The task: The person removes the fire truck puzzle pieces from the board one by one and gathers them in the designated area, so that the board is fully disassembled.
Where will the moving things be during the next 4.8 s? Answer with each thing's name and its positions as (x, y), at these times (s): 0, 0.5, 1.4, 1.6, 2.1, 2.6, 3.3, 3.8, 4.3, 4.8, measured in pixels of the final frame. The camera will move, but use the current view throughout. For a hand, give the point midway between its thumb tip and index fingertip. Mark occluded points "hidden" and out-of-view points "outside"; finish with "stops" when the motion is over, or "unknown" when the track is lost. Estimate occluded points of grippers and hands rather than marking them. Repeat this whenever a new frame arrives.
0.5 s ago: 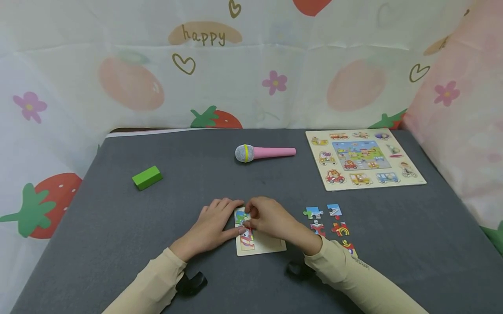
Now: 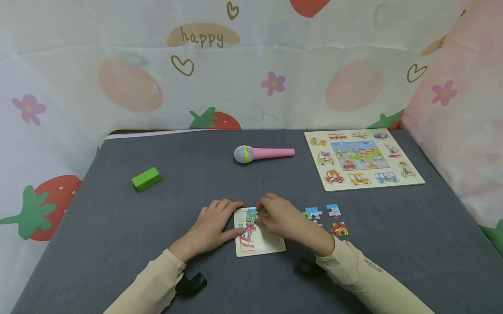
blue and green puzzle piece: (252, 215) (291, 210) (293, 216) stops
right hand: (253, 212) (288, 208) (291, 213) (291, 211) (264, 220) (246, 226) (246, 226) (245, 220) stops

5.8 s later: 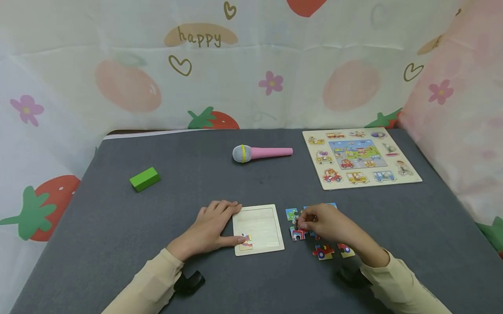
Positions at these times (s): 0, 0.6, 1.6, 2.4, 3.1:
red and yellow truck bumper puzzle piece: (246, 243) (246, 243) (244, 241) (269, 234) (303, 255)
right hand: (294, 222) (285, 224) (245, 234) (269, 224) (299, 244)

